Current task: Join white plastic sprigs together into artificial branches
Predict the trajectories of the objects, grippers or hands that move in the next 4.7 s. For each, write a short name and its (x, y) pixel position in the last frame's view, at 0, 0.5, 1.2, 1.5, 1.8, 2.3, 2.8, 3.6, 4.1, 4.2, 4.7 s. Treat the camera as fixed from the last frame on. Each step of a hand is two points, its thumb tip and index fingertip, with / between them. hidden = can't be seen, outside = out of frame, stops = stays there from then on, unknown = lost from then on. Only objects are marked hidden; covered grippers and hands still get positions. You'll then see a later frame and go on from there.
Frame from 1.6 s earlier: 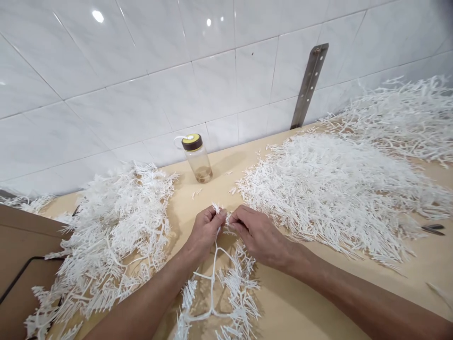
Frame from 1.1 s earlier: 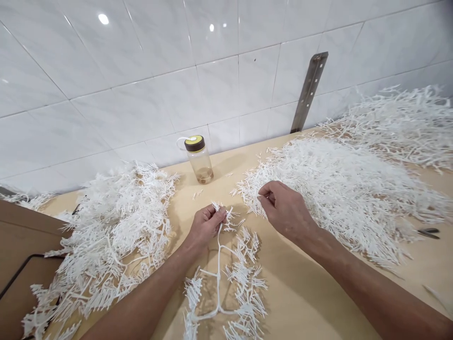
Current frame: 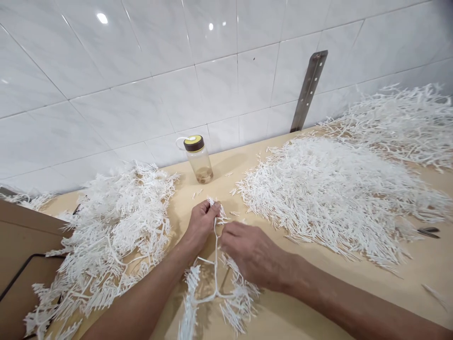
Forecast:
white plastic branch with sprigs: (217, 274) (220, 274) (224, 277) (221, 276) (225, 279) (229, 288) (223, 285) stops
left hand: (227, 205)/(221, 217) (230, 209)/(226, 220) (238, 212)/(232, 222) (233, 210)/(226, 221) (239, 215)/(225, 227) (248, 227)/(243, 225) (244, 219)/(241, 221) (241, 215)/(242, 220) (239, 220)/(235, 227) (238, 219)/(234, 227) (244, 224)/(240, 230)
right hand: (229, 238)/(228, 249) (250, 205)/(247, 200) (238, 223)/(241, 232) (234, 229)/(238, 239) (261, 198)/(254, 192) (246, 215)/(237, 220) (244, 213)/(246, 220) (248, 211)/(246, 218) (265, 197)/(262, 203) (266, 195)/(264, 197) (245, 219)/(237, 221)

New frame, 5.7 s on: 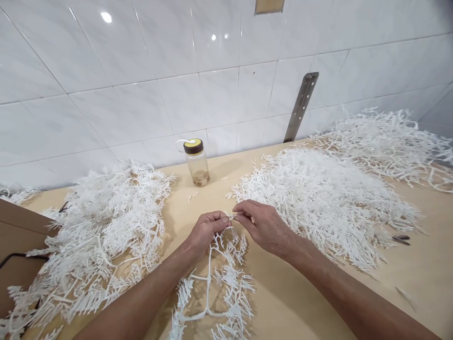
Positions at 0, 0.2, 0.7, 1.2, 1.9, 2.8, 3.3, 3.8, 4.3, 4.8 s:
white plastic branch with sprigs: (213, 280) (213, 280) (214, 281) (215, 285) (221, 282) (218, 270) (222, 269) (214, 254) stops
left hand: (234, 220)/(227, 229) (234, 219)/(228, 228) (235, 219)/(228, 229) (235, 224)/(234, 232) (236, 227)/(234, 239) (218, 207)/(223, 201) (234, 230)/(239, 229) (221, 215)/(225, 215) (221, 213)/(224, 212) (216, 212)/(203, 230)
right hand: (239, 215)/(235, 218) (240, 214)/(237, 219) (240, 215)/(239, 222) (263, 196)/(257, 193) (251, 211)/(247, 221) (234, 212)/(236, 216) (238, 205)/(241, 209) (254, 195)/(254, 205) (240, 212)/(241, 212) (243, 208)/(245, 214)

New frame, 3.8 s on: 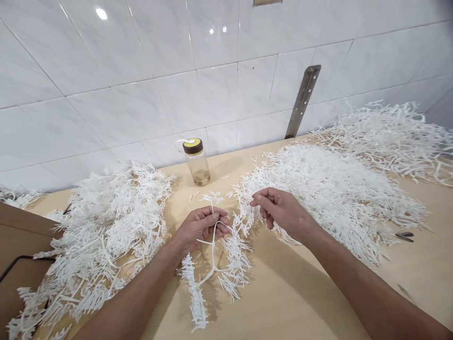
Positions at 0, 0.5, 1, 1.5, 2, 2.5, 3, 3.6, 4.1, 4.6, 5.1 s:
white plastic branch with sprigs: (215, 254) (215, 251) (216, 253) (225, 261) (226, 259) (226, 259) (228, 263) (230, 263) (224, 261) stops
left hand: (222, 215)/(226, 215) (222, 213)/(225, 212) (217, 212)/(205, 229) (236, 224)/(238, 213) (238, 216)/(231, 216) (235, 215)/(234, 215) (229, 215)/(230, 219) (231, 228)/(241, 218) (233, 220)/(236, 222) (234, 217)/(234, 223) (234, 215)/(234, 222)
right hand: (255, 194)/(255, 204) (241, 212)/(242, 211) (244, 208)/(246, 213) (241, 208)/(240, 215) (242, 214)/(241, 214) (240, 215)/(242, 216) (238, 213)/(239, 210) (243, 206)/(241, 207) (242, 206)/(241, 206) (245, 212)/(240, 213) (243, 212)/(243, 219)

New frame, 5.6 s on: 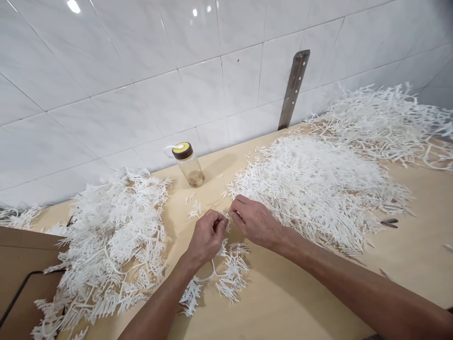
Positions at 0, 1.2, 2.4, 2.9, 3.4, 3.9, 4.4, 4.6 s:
left hand: (223, 221)/(223, 229) (220, 216)/(221, 220) (220, 216)/(218, 222) (222, 215)/(223, 221) (222, 215)/(221, 223) (217, 212)/(217, 219) (219, 212)/(218, 219) (220, 215)/(220, 221)
right hand: (234, 209)/(233, 217) (223, 214)/(223, 216) (247, 196)/(245, 199) (225, 217)/(221, 214) (227, 214)/(227, 218) (245, 200)/(245, 204) (229, 213)/(225, 210) (224, 219)/(221, 220)

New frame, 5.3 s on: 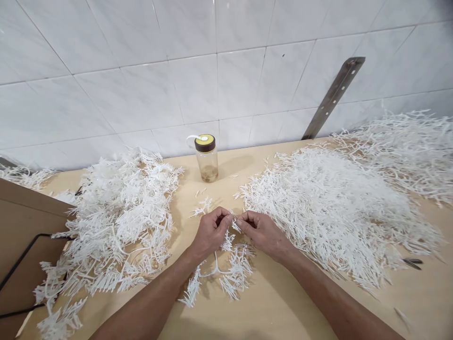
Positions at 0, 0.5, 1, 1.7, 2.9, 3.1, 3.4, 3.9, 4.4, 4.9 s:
right hand: (238, 220)/(240, 229) (240, 220)/(240, 226) (240, 220)/(239, 225) (244, 216)/(238, 212) (241, 220)/(239, 224) (238, 223)/(239, 228) (241, 224)/(241, 230) (260, 209)/(259, 215) (240, 223)/(238, 224) (251, 220)/(253, 227)

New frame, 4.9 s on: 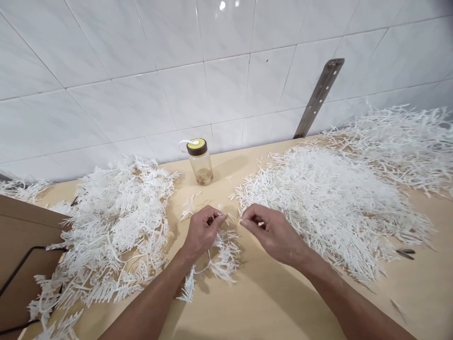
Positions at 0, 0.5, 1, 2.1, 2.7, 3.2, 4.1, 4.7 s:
white plastic branch with sprigs: (211, 255) (216, 266) (217, 267) (219, 273) (220, 271) (221, 273) (219, 267) (218, 270)
left hand: (225, 216)/(224, 223) (234, 229)/(236, 228) (237, 233)/(237, 230) (236, 221)/(229, 227) (230, 216)/(226, 226) (231, 218)/(226, 228) (231, 218)/(226, 225) (232, 224)/(233, 226)
right hand: (244, 220)/(246, 227) (255, 206)/(252, 201) (240, 215)/(241, 223) (236, 215)/(237, 219) (238, 217)/(239, 223) (234, 224)/(231, 226) (240, 217)/(240, 216) (240, 218)/(238, 221)

